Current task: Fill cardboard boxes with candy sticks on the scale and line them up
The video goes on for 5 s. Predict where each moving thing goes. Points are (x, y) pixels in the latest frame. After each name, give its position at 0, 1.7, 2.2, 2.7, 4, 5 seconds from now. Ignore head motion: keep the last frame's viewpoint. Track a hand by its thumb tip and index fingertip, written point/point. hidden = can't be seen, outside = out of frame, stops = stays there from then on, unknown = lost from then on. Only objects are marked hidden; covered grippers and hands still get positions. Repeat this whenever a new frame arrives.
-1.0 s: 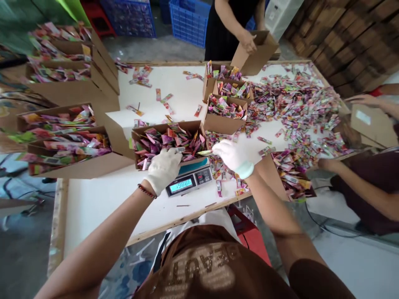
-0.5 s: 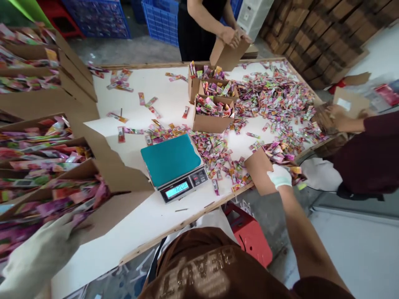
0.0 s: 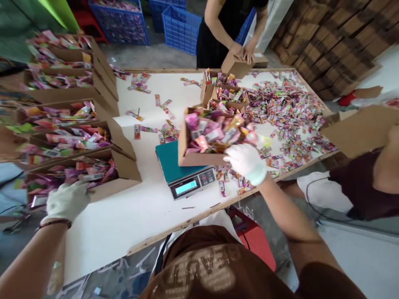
cardboard box of candy sticks: (215, 138) (187, 151) stops
handful of candy sticks: hidden hidden (160, 145) (222, 124) hidden hidden
left hand: (90, 188)/(91, 185) (170, 217)/(168, 210) (183, 218)/(180, 220) (213, 204)/(209, 209) (173, 221)/(174, 214) (171, 162)/(173, 155)
right hand: (224, 158)/(227, 159) (256, 152)/(266, 131) (157, 157)/(152, 141) (220, 113)/(216, 105) (216, 139)/(214, 139) (212, 147)/(218, 132)

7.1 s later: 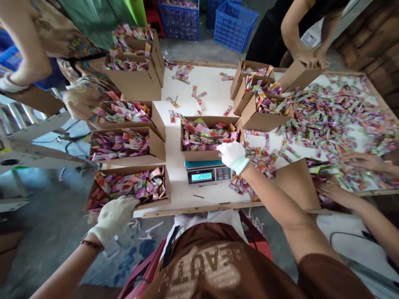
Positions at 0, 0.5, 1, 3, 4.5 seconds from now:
cardboard box of candy sticks: (128, 189) (128, 158) (128, 130) stops
right hand: (222, 152)/(222, 151) (249, 150)/(250, 142) (252, 154)/(257, 141) unknown

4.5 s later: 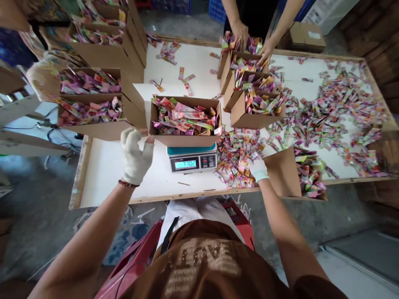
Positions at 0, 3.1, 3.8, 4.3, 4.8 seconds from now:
cardboard box of candy sticks: (186, 120) (186, 120) (186, 120) (135, 113) (88, 107)
cardboard box of candy sticks: (295, 174) (252, 168) (184, 126) stops
left hand: (152, 139)/(147, 133) (213, 154)/(221, 160) (136, 176)/(142, 178) unknown
right hand: (247, 160)/(248, 158) (275, 196)/(281, 204) (203, 143)/(197, 138) (237, 147)/(242, 128) (193, 125)/(190, 112)

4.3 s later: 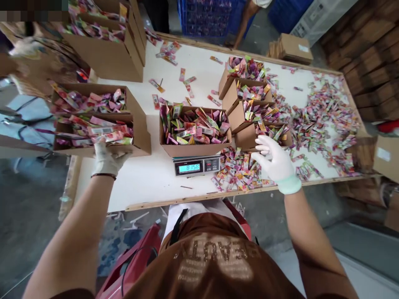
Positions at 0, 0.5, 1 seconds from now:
cardboard box of candy sticks: (101, 130) (90, 108) (90, 108)
handful of candy sticks: hidden (207, 122) (231, 118)
right hand: (252, 154)/(256, 136) (205, 130)/(201, 117) (238, 110)/(236, 106)

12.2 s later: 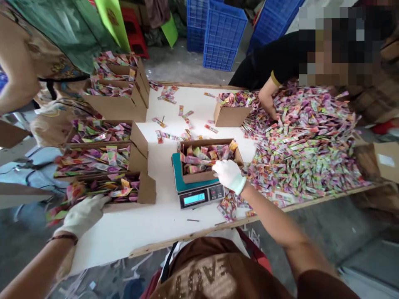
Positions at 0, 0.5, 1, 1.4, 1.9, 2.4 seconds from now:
cardboard box of candy sticks: (106, 191) (101, 189) (98, 186) stops
handful of candy sticks: hidden hidden hidden hidden (209, 155) (265, 143)
left hand: (100, 204)/(109, 198) (112, 207)/(106, 197) (165, 242)/(164, 232) (173, 239)/(176, 230) (185, 242)/(187, 233) (167, 192)/(166, 184)
right hand: (216, 172)/(217, 171) (242, 187)/(249, 174) unknown

